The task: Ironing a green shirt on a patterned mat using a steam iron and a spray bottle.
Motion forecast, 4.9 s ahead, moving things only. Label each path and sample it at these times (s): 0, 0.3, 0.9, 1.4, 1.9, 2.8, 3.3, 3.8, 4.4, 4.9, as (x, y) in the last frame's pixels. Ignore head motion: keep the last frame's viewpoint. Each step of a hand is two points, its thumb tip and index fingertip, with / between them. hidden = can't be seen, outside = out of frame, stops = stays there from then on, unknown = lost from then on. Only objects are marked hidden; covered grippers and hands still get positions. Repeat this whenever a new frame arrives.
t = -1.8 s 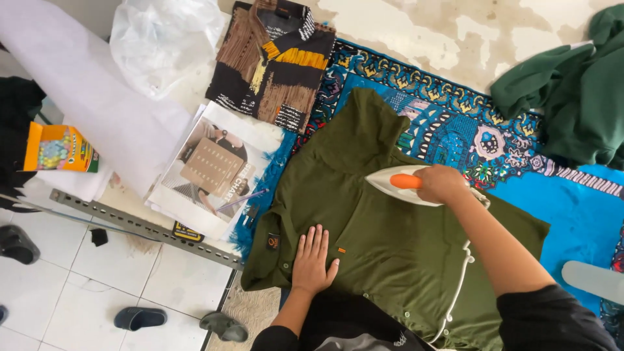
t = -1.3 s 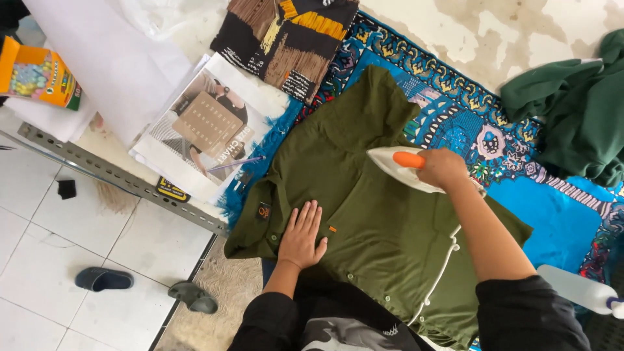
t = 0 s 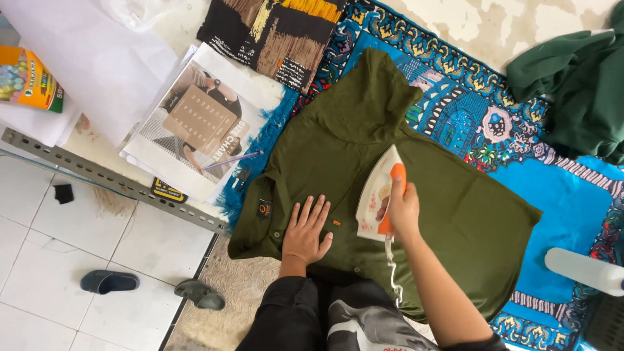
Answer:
white iron with orange handle: (382, 195) (367, 230) (365, 233) (365, 235) (365, 233) (412, 205) (423, 210) (427, 243) (423, 252) (419, 262)
right hand: (398, 177)/(392, 190) (379, 215)/(374, 230) (375, 221)/(373, 236) (373, 224)/(374, 237) (373, 221)/(371, 235) (423, 192)/(418, 202) (427, 198)/(432, 211) (435, 231)/(434, 251) (429, 243)/(431, 253) (425, 250)/(427, 266)

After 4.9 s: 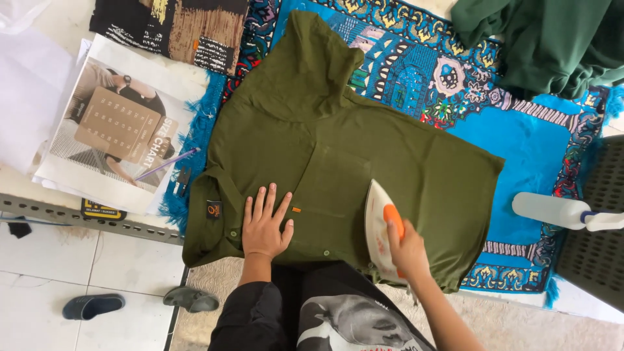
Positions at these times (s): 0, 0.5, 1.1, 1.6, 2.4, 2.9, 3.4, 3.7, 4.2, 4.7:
white iron with orange handle: (386, 232) (437, 185) (417, 164) (389, 212) (416, 183) (360, 162) (337, 142) (288, 131) (322, 143) (342, 152)
right hand: (389, 219)/(395, 234) (443, 166)/(438, 178) (433, 140)/(427, 157) (398, 196)/(395, 213) (415, 169)/(422, 180) (353, 160)/(361, 154) (329, 143)/(345, 139) (276, 131)/(298, 126) (310, 145)/(330, 141) (331, 151)/(352, 150)

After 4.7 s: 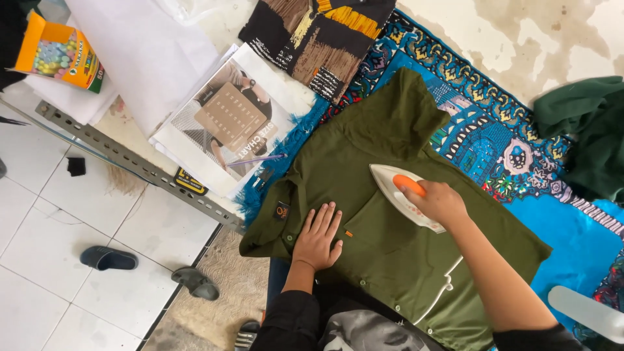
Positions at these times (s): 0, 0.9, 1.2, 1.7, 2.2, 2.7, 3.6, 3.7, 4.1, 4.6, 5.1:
white iron with orange handle: (408, 196) (362, 164) (362, 176) (364, 151) (418, 223) (390, 220) (393, 178) (386, 198) (417, 185) (389, 235) (388, 259)
right hand: (400, 193)/(416, 197) (354, 157)/(373, 161) (354, 170)/(372, 175) (351, 130)/(371, 141) (416, 217)/(426, 223) (384, 225)/(396, 226) (383, 170)/(399, 182) (376, 196)/(393, 203) (408, 179)/(425, 186) (376, 233)/(393, 237) (376, 252)/(390, 261)

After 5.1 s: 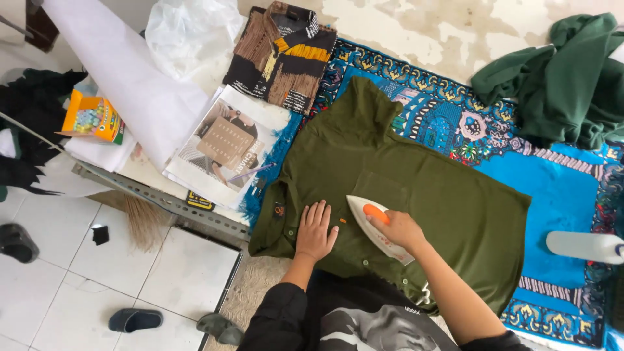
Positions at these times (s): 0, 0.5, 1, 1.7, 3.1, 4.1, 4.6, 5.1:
white iron with orange handle: (378, 226) (388, 226) (380, 219) (376, 196) (621, 339) (608, 338) stops
olive green button-up shirt: (388, 203) (388, 203) (388, 203) (388, 203) (401, 218) (389, 214) (401, 221) (397, 207)
left hand: (337, 227)/(330, 207) (352, 213)/(342, 208) (346, 213)/(343, 214) (340, 218)/(334, 216) (266, 246)/(259, 232) (256, 254)/(251, 250) (270, 218)/(263, 216) (309, 238)/(286, 229)
right hand: (365, 220)/(383, 231) (385, 222)/(393, 220) (376, 216)/(388, 215) (370, 188)/(386, 191) (609, 342)/outside (434, 306)/(442, 308) (562, 312)/(557, 312) (468, 293)/(488, 294)

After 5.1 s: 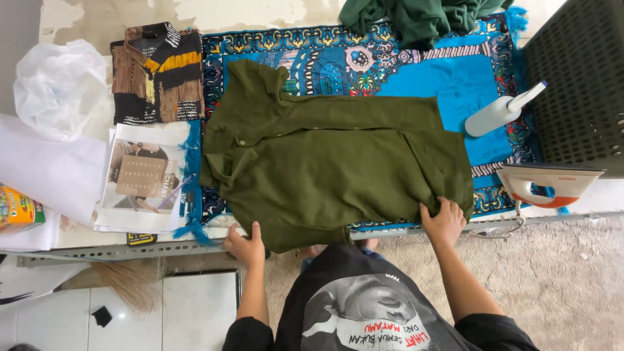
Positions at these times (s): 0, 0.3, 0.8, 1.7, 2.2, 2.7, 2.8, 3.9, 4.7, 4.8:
olive green button-up shirt: (331, 161) (330, 164) (333, 177) (325, 165) (330, 176) (322, 150) (323, 150) (333, 195) (331, 180) (328, 180)
left hand: (256, 223)/(235, 225) (270, 225)/(257, 236) (232, 278)/(231, 277) (214, 260)/(219, 251) (217, 269)/(224, 265) (199, 215)/(206, 208) (202, 229)/(211, 218) outside/(216, 350) (257, 274)/(244, 270) (248, 259)/(238, 253)
right hand: (421, 206)/(440, 199) (425, 198)/(432, 201) (465, 223)/(470, 235) (440, 199)/(447, 197) (460, 228)/(456, 229) (490, 181)/(503, 169) (491, 194)/(504, 178) (489, 293)/(484, 278) (447, 225)/(466, 224) (456, 217)/(480, 213)

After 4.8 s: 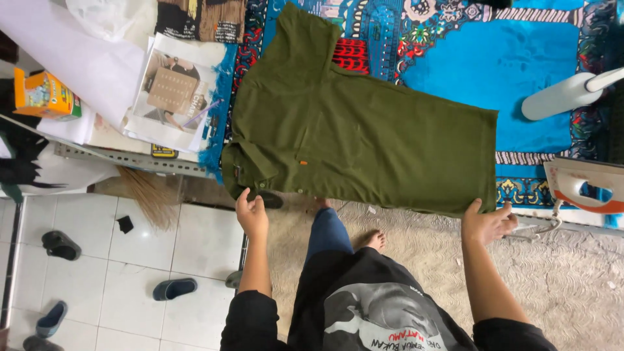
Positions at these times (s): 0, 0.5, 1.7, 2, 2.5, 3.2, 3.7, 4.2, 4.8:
olive green button-up shirt: (353, 137) (354, 140) (357, 133) (355, 125) (349, 114) stops
left hand: (257, 196)/(248, 189) (245, 133)/(223, 124) (287, 36)/(278, 33) (300, 25)/(287, 20) (283, 6)/(279, 8) (303, 22)/(295, 1) (297, 14)/outside outside/(281, 0) outside
right hand: (480, 203)/(508, 205) (477, 195)/(509, 194) (351, 75)/(355, 76) (343, 45)/(354, 48) (335, 30)/(342, 25) (316, 42)/(333, 17) (316, 45)/(332, 17) stops

